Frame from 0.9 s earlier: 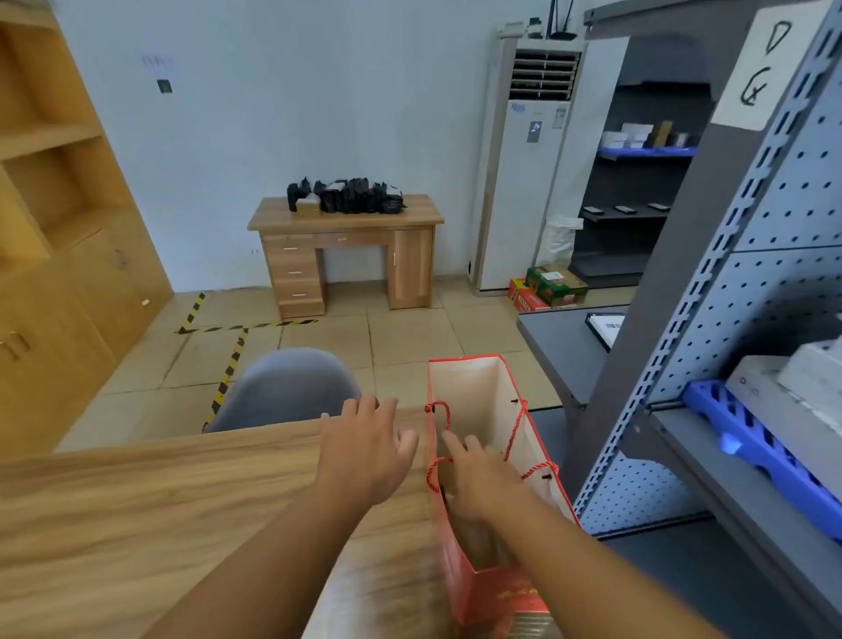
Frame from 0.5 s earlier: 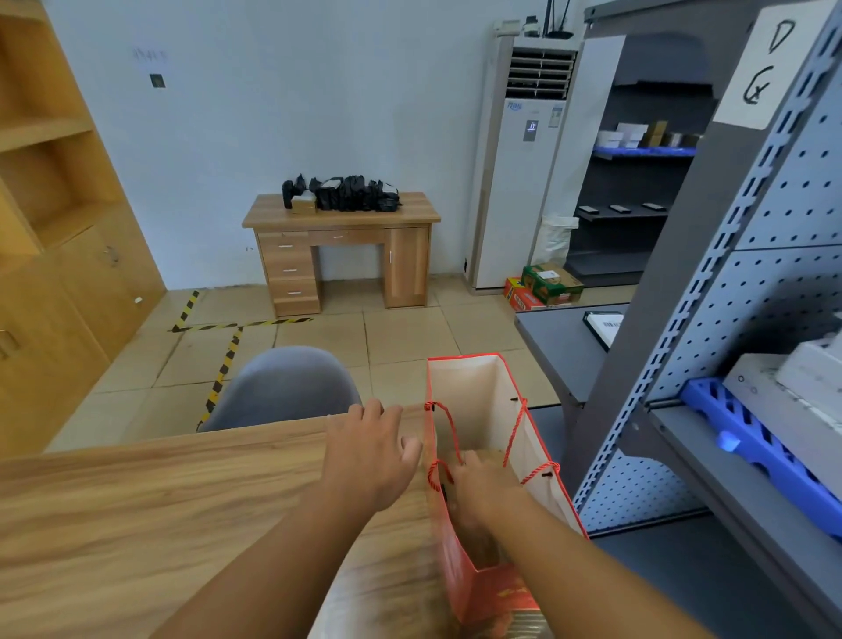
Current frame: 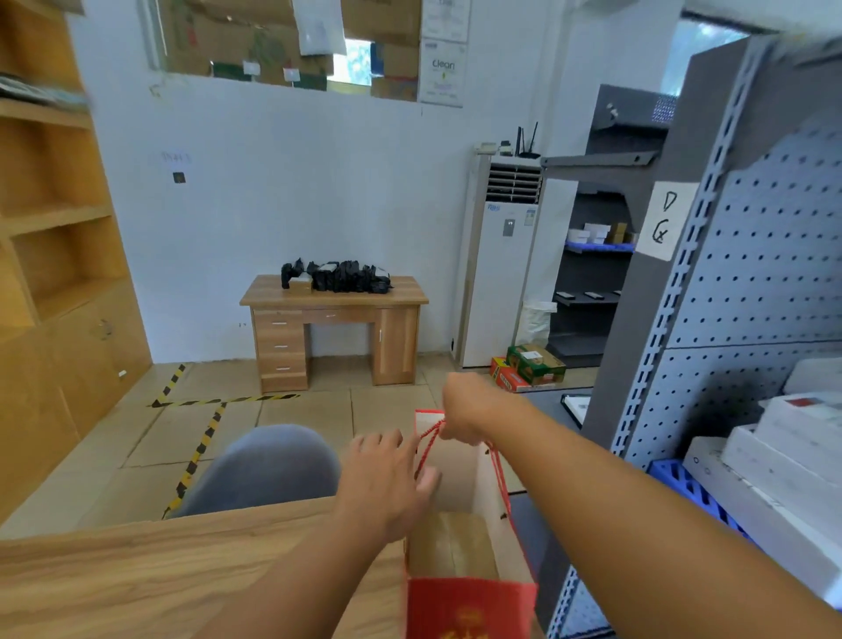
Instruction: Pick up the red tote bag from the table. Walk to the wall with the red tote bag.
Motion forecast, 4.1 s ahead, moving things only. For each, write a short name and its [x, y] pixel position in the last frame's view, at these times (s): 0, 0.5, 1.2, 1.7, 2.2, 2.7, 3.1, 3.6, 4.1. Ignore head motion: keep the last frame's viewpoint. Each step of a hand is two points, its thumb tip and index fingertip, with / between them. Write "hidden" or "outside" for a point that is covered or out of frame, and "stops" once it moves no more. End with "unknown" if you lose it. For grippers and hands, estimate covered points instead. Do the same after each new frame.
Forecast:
red paper tote bag: [464, 547] [418, 543] outside hidden hidden hidden hidden hidden hidden
left hand: [432, 459]/[420, 447] [413, 434]/[388, 417] outside unknown
right hand: [445, 430]/[457, 420] [391, 401]/[406, 397] [63, 554]/[81, 553] unknown

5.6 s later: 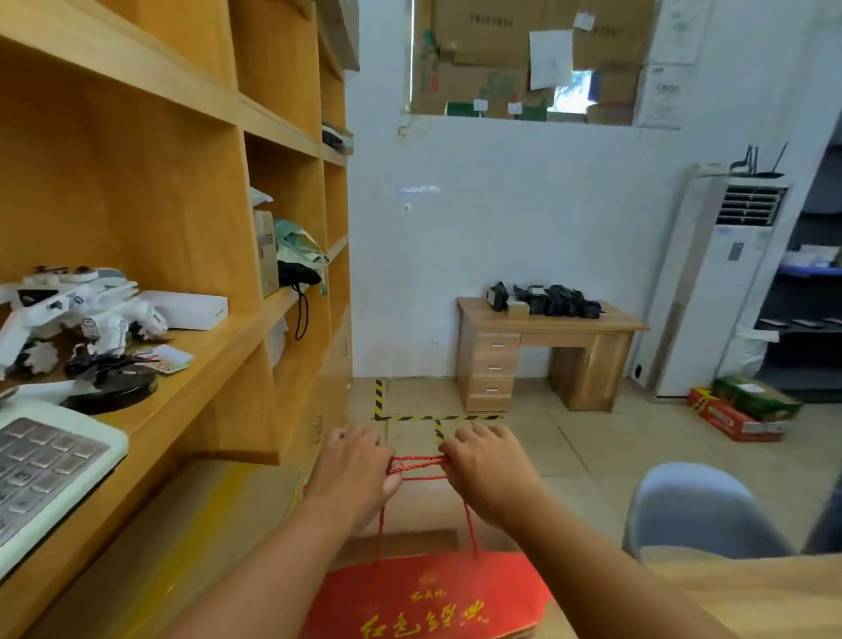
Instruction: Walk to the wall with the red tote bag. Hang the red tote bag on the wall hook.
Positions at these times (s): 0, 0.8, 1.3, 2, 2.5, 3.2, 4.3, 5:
red paper tote bag: [426, 590] [422, 421] [418, 350] [431, 308] [419, 291] [415, 266] [404, 248] [408, 240]
left hand: [404, 460]/[392, 454] [412, 357]/[404, 357] [413, 311]/[406, 311] [423, 280]/[418, 282] [414, 266]/[409, 268] [409, 247]/[405, 248] [400, 228]/[397, 229] [400, 214]/[397, 215]
right hand: [442, 458]/[449, 453] [435, 354]/[440, 352] [429, 307]/[435, 308] [438, 279]/[440, 279] [425, 267]/[427, 266] [419, 245]/[421, 246] [409, 227]/[411, 229] [409, 213]/[411, 214]

